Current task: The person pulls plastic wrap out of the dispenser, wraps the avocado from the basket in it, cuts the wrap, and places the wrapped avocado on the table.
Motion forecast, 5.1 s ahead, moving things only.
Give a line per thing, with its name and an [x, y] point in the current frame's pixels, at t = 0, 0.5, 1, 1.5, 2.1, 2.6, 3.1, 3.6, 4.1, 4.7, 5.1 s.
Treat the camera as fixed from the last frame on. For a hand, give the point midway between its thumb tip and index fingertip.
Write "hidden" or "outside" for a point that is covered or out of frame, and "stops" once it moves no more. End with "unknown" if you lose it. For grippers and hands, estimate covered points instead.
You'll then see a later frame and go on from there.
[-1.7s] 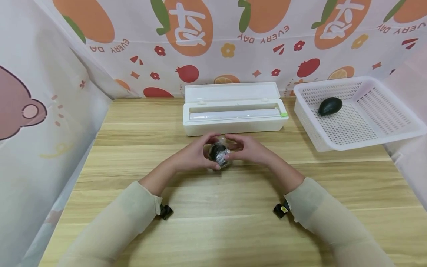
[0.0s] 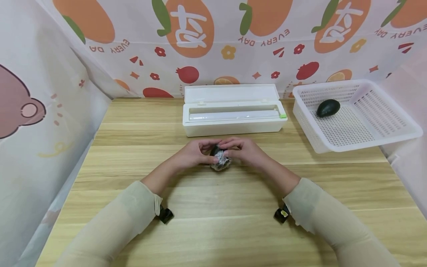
right hand: [210, 150] [209, 150] [209, 155] [211, 152] [216, 152] [217, 149] [214, 153] [215, 151] [217, 149] [219, 147] [221, 147]

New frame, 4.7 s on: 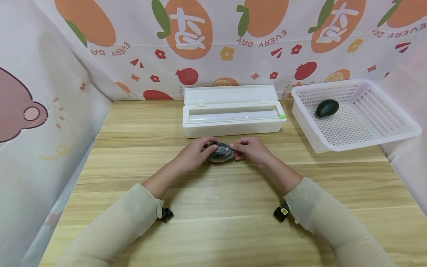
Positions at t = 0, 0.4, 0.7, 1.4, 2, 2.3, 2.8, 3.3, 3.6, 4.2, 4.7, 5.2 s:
plastic-wrapped avocado: [221, 153] [222, 153] [222, 154] [218, 154] [191, 143] [169, 134] [152, 117] [161, 105] [159, 103] [159, 104] [159, 103] [155, 107]
left hand: [208, 145] [210, 151] [212, 150] [212, 150] [183, 140] [161, 129] [143, 110] [152, 101] [150, 100] [149, 100] [149, 95] [177, 110]
right hand: [219, 147] [220, 148] [220, 146] [222, 143] [253, 118] [258, 116] stops

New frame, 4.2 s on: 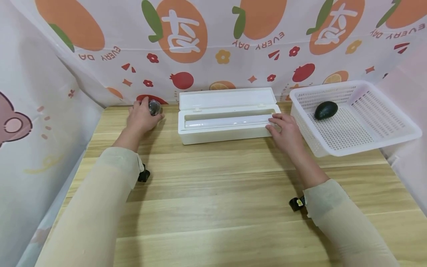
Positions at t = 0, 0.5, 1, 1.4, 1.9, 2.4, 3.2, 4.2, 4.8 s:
left hand: [143, 104] [142, 100] [172, 115] [180, 127] [185, 128] [187, 125] [181, 119] [181, 110] [181, 110]
right hand: [257, 123] [257, 122] [257, 121] [259, 117] [259, 119] [259, 118] [259, 115] [259, 106] [258, 107]

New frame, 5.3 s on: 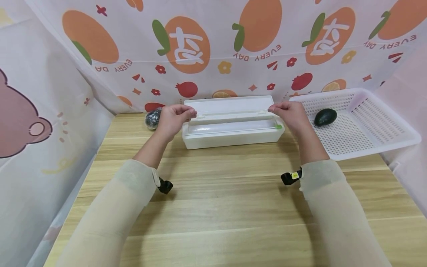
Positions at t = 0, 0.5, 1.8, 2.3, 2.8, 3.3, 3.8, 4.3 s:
clear plastic wrap sheet: [233, 119] [232, 117] [230, 108] [230, 104] [231, 100] [230, 94] [230, 88] [230, 82]
left hand: [183, 110] [180, 104] [174, 88] [172, 81] [170, 72] [168, 59] [166, 48] [163, 35]
right hand: [259, 107] [259, 101] [262, 84] [264, 75] [266, 67] [269, 57] [272, 46] [276, 33]

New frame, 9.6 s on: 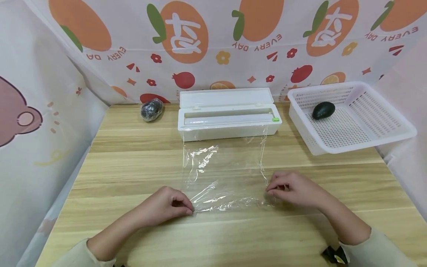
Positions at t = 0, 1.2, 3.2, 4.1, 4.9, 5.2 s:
dark green avocado: [324, 111] [324, 111] [316, 111] [322, 93] [290, 107] [263, 132]
right hand: [258, 195] [318, 83] [310, 113] [315, 95] [280, 109] [253, 133]

